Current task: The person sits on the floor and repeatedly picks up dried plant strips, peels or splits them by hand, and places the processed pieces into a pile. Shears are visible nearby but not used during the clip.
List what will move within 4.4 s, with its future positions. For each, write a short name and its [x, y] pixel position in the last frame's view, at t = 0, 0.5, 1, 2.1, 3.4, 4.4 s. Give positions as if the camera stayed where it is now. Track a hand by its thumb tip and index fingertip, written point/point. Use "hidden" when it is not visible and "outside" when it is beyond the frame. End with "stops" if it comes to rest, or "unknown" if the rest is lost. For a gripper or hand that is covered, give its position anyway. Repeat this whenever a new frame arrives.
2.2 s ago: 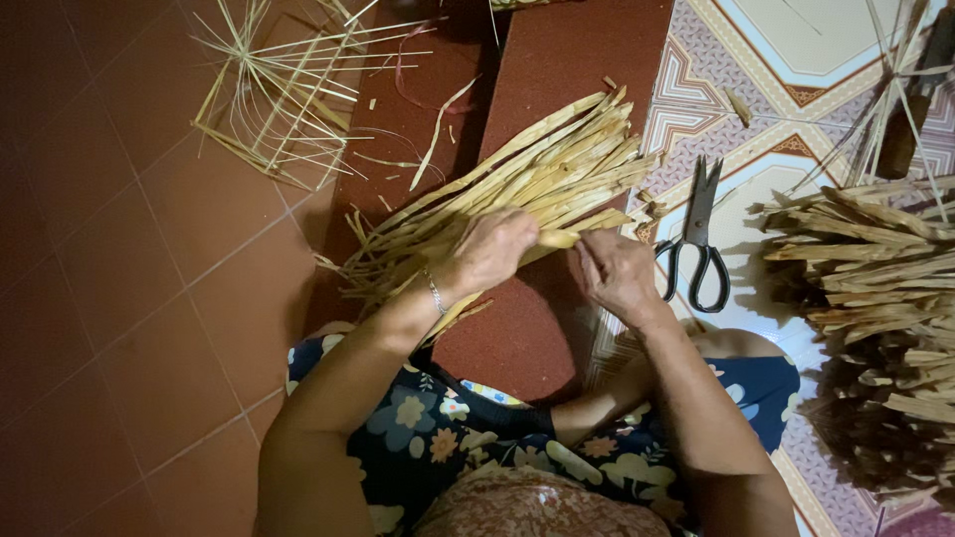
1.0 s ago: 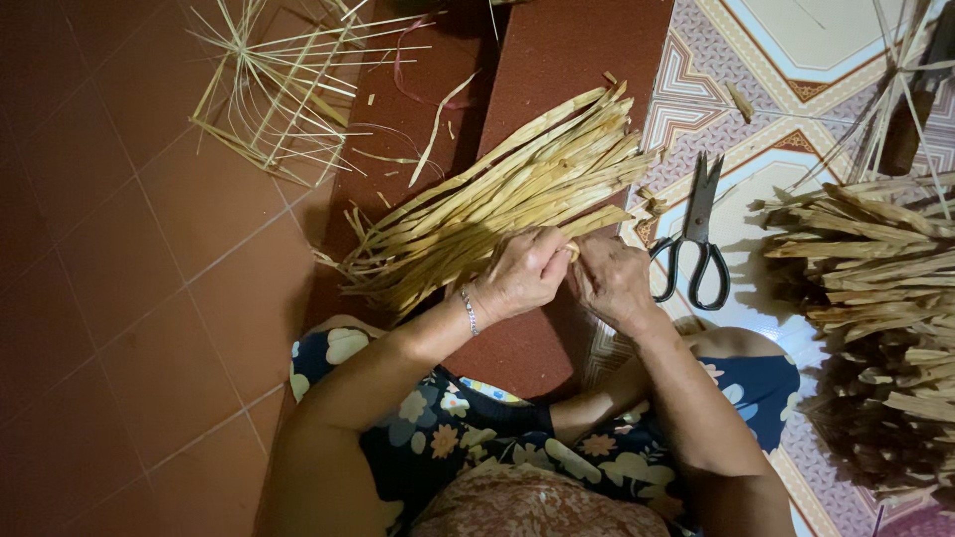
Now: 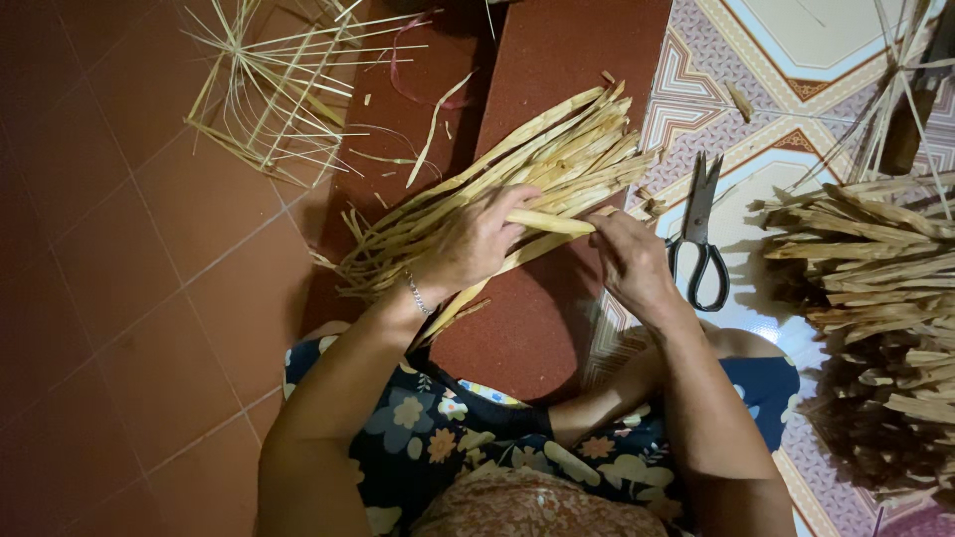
dried yellow plant strip: [519, 218] [551, 260] [543, 228] [564, 247] [546, 222] [572, 249]
left hand: [522, 223]/[535, 195] [556, 259]/[554, 274] [539, 223]/[542, 218] [555, 244]/[572, 235] [524, 214]/[526, 200] [564, 262]/[558, 258]
right hand: [594, 243]/[587, 217] [608, 227]/[602, 222] [589, 239]/[591, 228] [576, 256]/[577, 243] [586, 247]/[587, 244] [594, 240]/[598, 234]

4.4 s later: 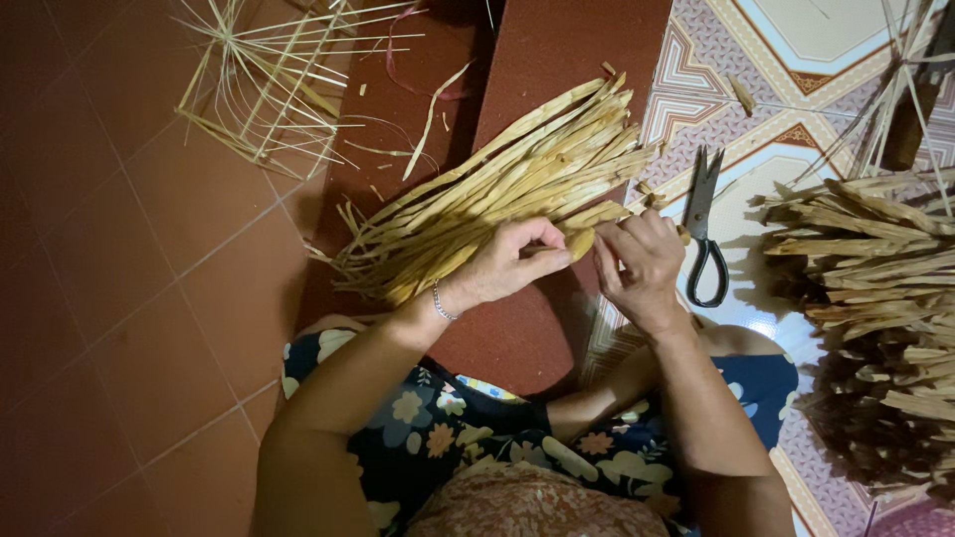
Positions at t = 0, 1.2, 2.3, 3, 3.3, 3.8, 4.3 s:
dried yellow plant strip: [575, 246] [554, 217] [563, 226] [578, 248] [579, 253] [567, 243] [541, 214]
left hand: [566, 259]/[560, 255] [516, 224]/[518, 217] [551, 238]/[547, 232] [563, 262]/[565, 228] [575, 262]/[583, 238] [565, 239]/[567, 244] [451, 177]/[452, 174]
right hand: [596, 236]/[601, 231] [651, 217]/[655, 202] [591, 240]/[589, 224] [590, 243]/[593, 234] [590, 246]/[591, 233] [574, 253]/[575, 233] [619, 247]/[625, 232]

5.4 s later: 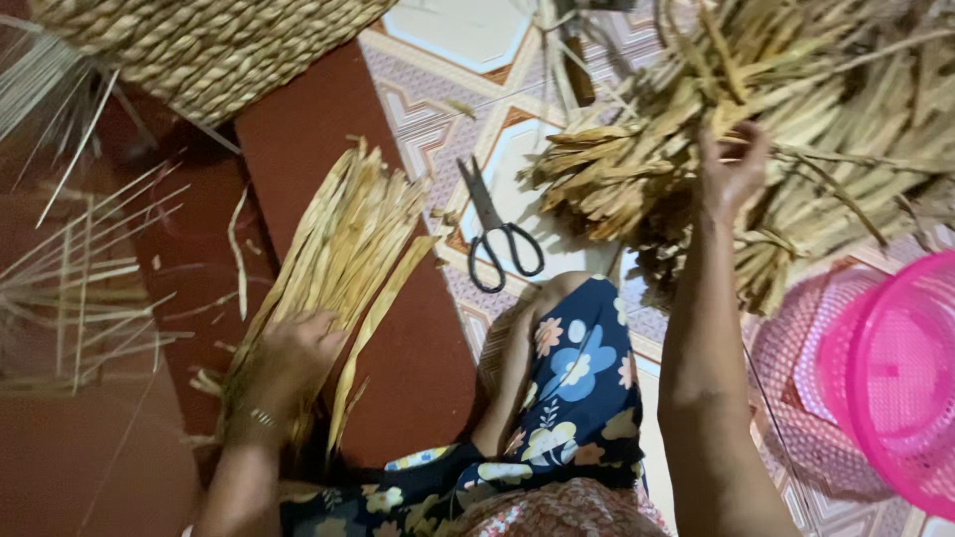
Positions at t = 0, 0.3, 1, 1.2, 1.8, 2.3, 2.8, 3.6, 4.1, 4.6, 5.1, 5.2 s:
dried yellow plant strip: [372, 318] [372, 318] [345, 302] [304, 313] [325, 325] [301, 321] [317, 327] [335, 345] [319, 317] [354, 343] [365, 338] [365, 338]
left hand: [335, 332]/[331, 318] [346, 329]/[349, 337] [340, 313]/[341, 301] [289, 317]/[294, 303] [320, 334]/[325, 301] [286, 319]/[288, 299] [321, 325]/[331, 331] [336, 327]/[343, 328] [314, 325]/[311, 304] [374, 337]/[354, 308] [386, 327]/[368, 299] [384, 326]/[369, 302]
right hand: [706, 133]/[734, 128] [574, 139]/[573, 145] [409, 257]/[375, 228] [400, 274]/[375, 249] [398, 280]/[398, 286] [387, 300]/[387, 296] [383, 292]/[383, 294] [384, 283]/[381, 279] [394, 299]/[389, 299] [377, 299]/[374, 295] [388, 302]/[375, 292] [390, 305]/[376, 297]

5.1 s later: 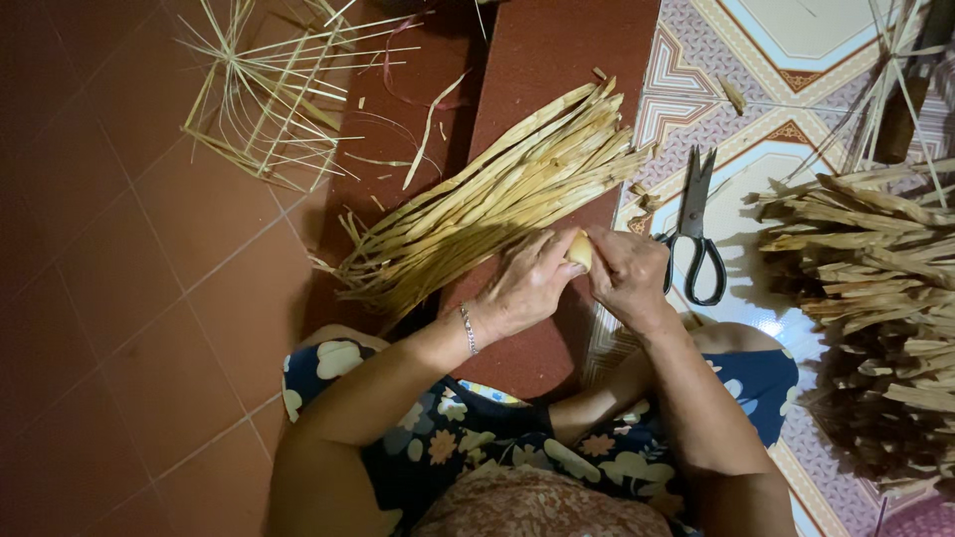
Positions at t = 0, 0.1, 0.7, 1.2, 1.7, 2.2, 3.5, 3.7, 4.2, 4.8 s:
dried yellow plant strip: [545, 265] [545, 265] [532, 252] [512, 226] [505, 223] [522, 227] [537, 226] [551, 229] [545, 260] [559, 261]
left hand: [572, 267]/[571, 232] [572, 265]/[572, 235] [561, 234]/[570, 227] [523, 233]/[527, 221] [513, 230]/[517, 199] [522, 221]/[523, 225] [543, 240]/[541, 215] [537, 239]/[540, 224] [562, 264]/[565, 230] [564, 262]/[562, 252]
right hand: [588, 245]/[585, 230] [588, 249]/[583, 235] [577, 243]/[574, 234] [625, 218]/[626, 185] [597, 235]/[595, 215] [599, 234]/[602, 230] [590, 247]/[581, 247] [597, 247]/[588, 249] [589, 243]/[591, 239] [576, 258]/[575, 250]

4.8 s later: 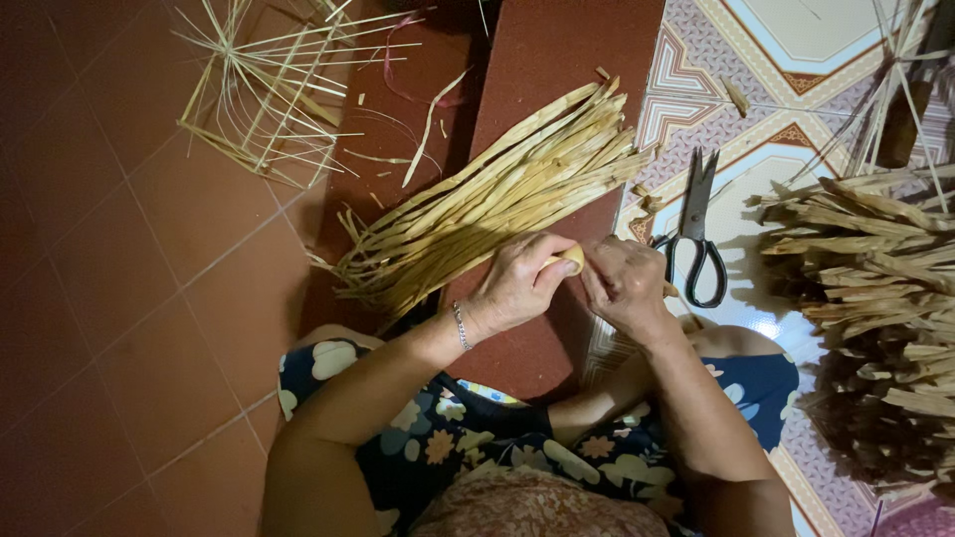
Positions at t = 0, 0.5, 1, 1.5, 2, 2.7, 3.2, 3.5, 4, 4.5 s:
dried yellow plant strip: [564, 260] [536, 234] [533, 227] [536, 227] [565, 244] [568, 247] [574, 254] [573, 257] [567, 257] [546, 227]
left hand: [569, 261]/[567, 250] [537, 255]/[536, 222] [526, 234]/[542, 213] [519, 216]/[539, 201] [548, 247]/[549, 263] [551, 248]/[549, 250] [566, 264]/[579, 231] [566, 261]/[576, 240] [559, 250]/[559, 249] [516, 233]/[514, 230]
right hand: [580, 257]/[580, 249] [635, 225]/[632, 215] [585, 240]/[580, 216] [585, 252]/[594, 247] [607, 231]/[604, 224] [597, 239]/[591, 238] [590, 249]/[590, 235] [576, 258]/[580, 240] [569, 261]/[569, 244] [610, 238]/[619, 198]

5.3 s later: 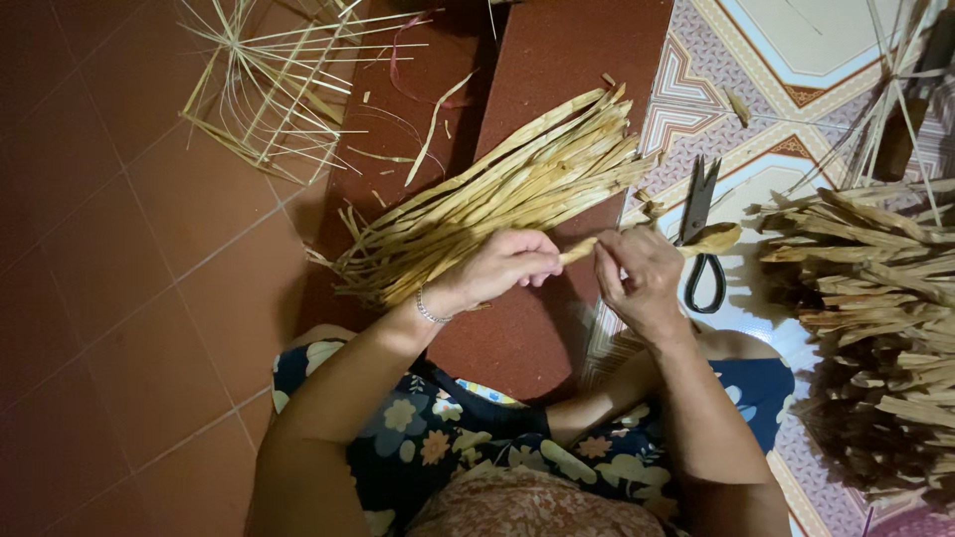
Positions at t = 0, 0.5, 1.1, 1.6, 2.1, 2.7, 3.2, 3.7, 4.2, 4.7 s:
dried yellow plant strip: [579, 251] [577, 249] [578, 257] [583, 248] outside outside outside hidden hidden hidden
left hand: [550, 261]/[554, 266] [552, 248]/[550, 246] [570, 266]/[574, 251] [555, 238]/[560, 226] [553, 245]/[570, 232] [554, 262]/[568, 253] [551, 265]/[563, 258] [549, 265]/[558, 261] [548, 266]/[555, 263] [541, 245]/[550, 237]
right hand: [599, 242]/[600, 239] [587, 251]/[589, 247] [577, 261]/[579, 251] [578, 260]/[577, 235] outside outside outside outside outside [953, 208]/outside

